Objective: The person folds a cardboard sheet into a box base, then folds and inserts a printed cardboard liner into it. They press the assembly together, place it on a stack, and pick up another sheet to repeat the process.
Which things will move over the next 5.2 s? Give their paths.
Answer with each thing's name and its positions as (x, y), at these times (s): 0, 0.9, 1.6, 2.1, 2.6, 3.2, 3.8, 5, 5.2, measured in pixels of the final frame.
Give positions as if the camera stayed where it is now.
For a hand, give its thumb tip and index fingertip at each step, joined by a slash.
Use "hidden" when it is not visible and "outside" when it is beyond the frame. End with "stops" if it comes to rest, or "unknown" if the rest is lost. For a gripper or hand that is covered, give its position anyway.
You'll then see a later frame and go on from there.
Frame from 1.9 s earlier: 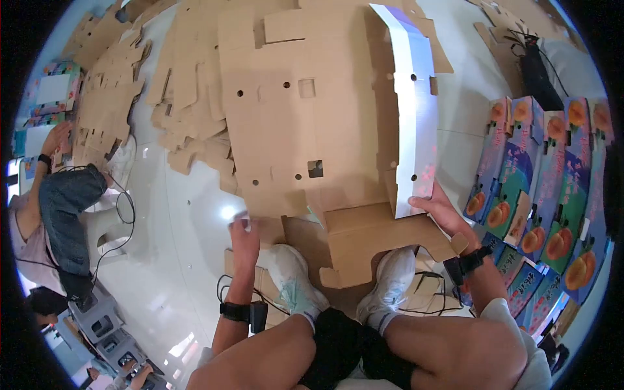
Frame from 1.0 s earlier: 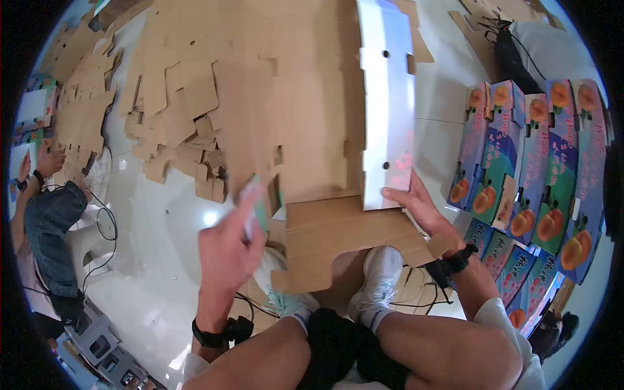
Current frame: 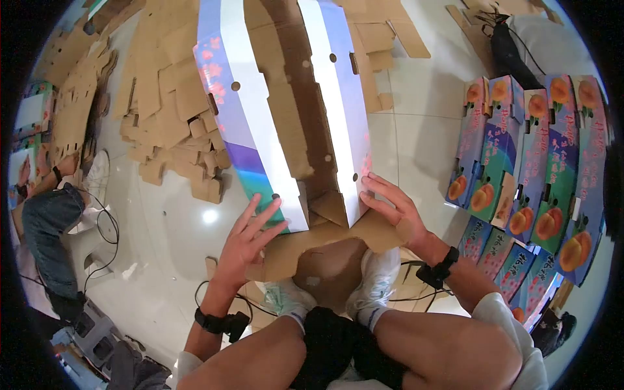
printed peach box folded from a cardboard sheet: (293, 117) (294, 123) (302, 121) (308, 118) (305, 108) (304, 104) (304, 109) (289, 122) (292, 122)
left hand: (269, 249)/(286, 225) (263, 249)/(263, 240) (273, 246)/(257, 233) (256, 218)/(223, 200) (282, 205)/(246, 181) (257, 185)/(242, 160) (251, 174)/(248, 163) (259, 190)/(242, 165) (261, 198)/(248, 165)
right hand: (372, 222)/(361, 195) (363, 243)/(327, 232) (360, 233)/(338, 226) (325, 221)/(304, 215) (377, 186)/(398, 157) (381, 163)/(380, 140) (370, 151)/(367, 137) (339, 179)/(335, 157) (341, 179)/(337, 156)

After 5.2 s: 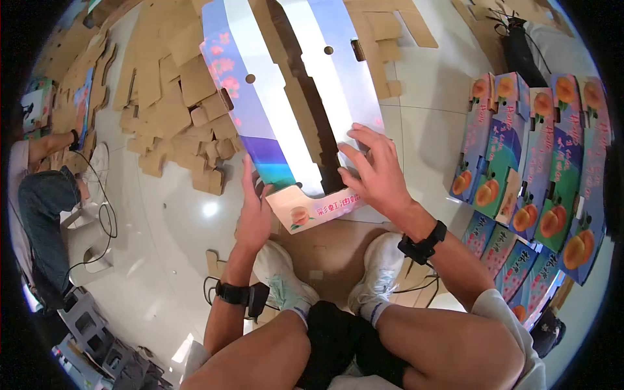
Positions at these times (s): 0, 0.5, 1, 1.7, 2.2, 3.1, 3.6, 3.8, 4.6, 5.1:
printed peach box folded from a cardboard sheet: (297, 112) (297, 113) (298, 111) (300, 108) (303, 106) (320, 136) (317, 147) (307, 152) (318, 144) (315, 140)
left hand: (265, 189)/(251, 156) (266, 190)/(270, 172) (275, 205)/(272, 187) (325, 172)/(330, 142) (325, 163)/(335, 129) (303, 89)/(304, 64) (275, 89)/(268, 85) (263, 99)/(255, 107) (208, 91)/(205, 94) (240, 87)/(239, 75)
right hand: (347, 171)/(344, 147) (348, 171)/(345, 149) (348, 170)/(345, 149) (393, 154)/(397, 145) (383, 166)/(390, 137) (330, 80)/(334, 50) (324, 83)/(335, 75) (306, 82)/(323, 81) (387, 31)/(388, 36) (350, 48)/(346, 39)

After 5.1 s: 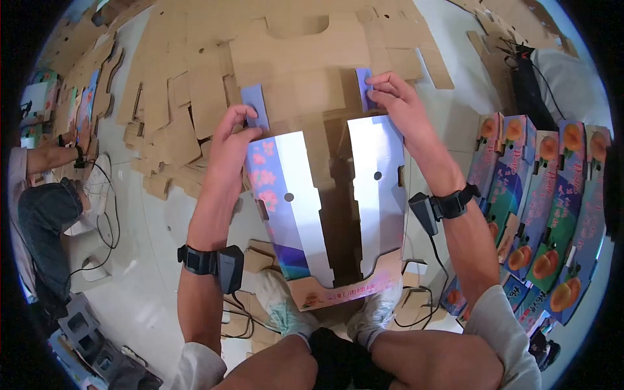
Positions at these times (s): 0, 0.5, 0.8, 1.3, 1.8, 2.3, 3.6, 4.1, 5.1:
printed peach box folded from a cardboard sheet: (330, 190) (329, 196) (332, 212) (334, 210) (334, 210) (333, 207) (333, 204) stops
left hand: (255, 128)/(255, 115) (215, 112)/(237, 107) (251, 145)/(259, 139) (255, 188)/(253, 202) (255, 189)/(262, 196) (249, 189)/(251, 184) (265, 219)/(256, 190) (270, 215)/(261, 194) (256, 206)/(255, 198)
right hand: (371, 93)/(367, 82) (409, 87)/(388, 91) (391, 110)/(384, 110) (403, 152)/(408, 165) (399, 152)/(397, 163) (394, 152)/(403, 148) (390, 153)/(383, 138) stops

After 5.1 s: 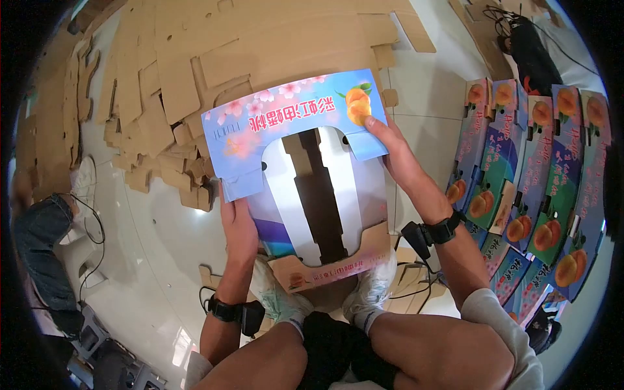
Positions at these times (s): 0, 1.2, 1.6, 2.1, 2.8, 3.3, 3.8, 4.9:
left hand: (231, 187)/(232, 179) (240, 191)/(230, 170) (236, 193)/(222, 172) (225, 178)/(228, 192) (242, 182)/(234, 184) (287, 206)/(277, 201) (332, 181)/(330, 166) (304, 199)/(302, 190)
right hand: (366, 116)/(360, 105) (365, 117)/(364, 105) (365, 117)/(369, 103) (366, 98)/(368, 100) (382, 106)/(393, 130) (381, 105)/(385, 107) (369, 107)/(376, 97) (365, 111)/(372, 109)

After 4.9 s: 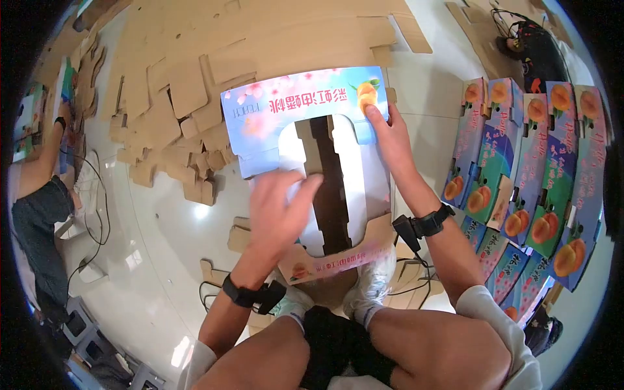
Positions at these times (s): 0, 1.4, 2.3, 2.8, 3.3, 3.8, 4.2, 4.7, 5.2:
printed peach box folded from a cardboard sheet: (317, 171) (317, 172) (316, 169) (316, 171) (329, 149) hidden hidden hidden hidden
left hand: (307, 188)/(305, 179) (247, 172)/(241, 188) (251, 142)/(240, 125) (257, 163)/(238, 133) (269, 200)/(273, 153) (279, 202)/(297, 195) (281, 201)/(293, 196) (240, 187)/(246, 169) (245, 187)/(250, 164)
right hand: (365, 107)/(371, 106) (368, 104)/(370, 107) (371, 121)/(379, 115) (294, 240)/(311, 201) (317, 230)/(376, 147) unknown

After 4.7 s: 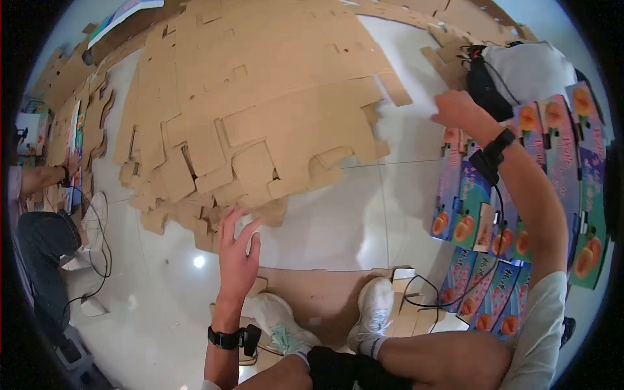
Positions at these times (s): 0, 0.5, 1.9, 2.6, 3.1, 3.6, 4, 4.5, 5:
printed peach box folded from a cardboard sheet: (590, 185) (590, 185) (575, 301) (576, 307) (571, 319) stops
stack of assembled peach boxes: (507, 185) (508, 196) (515, 268) (505, 279) (507, 287) stops
flat brown die-cut cardboard sheet: (268, 78) (268, 78) (268, 78) (268, 78) (268, 78) (327, 69) (336, 109) (321, 117) (340, 180)
left hand: (253, 237)/(259, 221) (256, 237)/(260, 217) (263, 232)/(263, 215) (263, 229)/(264, 213) (262, 196)/(250, 189) (236, 209)/(242, 180) (249, 221)/(242, 194) (235, 198)/(228, 173) (246, 255)/(248, 237)
right hand: (436, 119)/(443, 110) (456, 145)/(462, 123) (444, 287)/(449, 281) (449, 268)/(460, 252) (417, 200)/(420, 200) (349, 147)/(364, 169) (369, 198)/(365, 202) (360, 175)/(359, 170) (372, 233)/(368, 224)

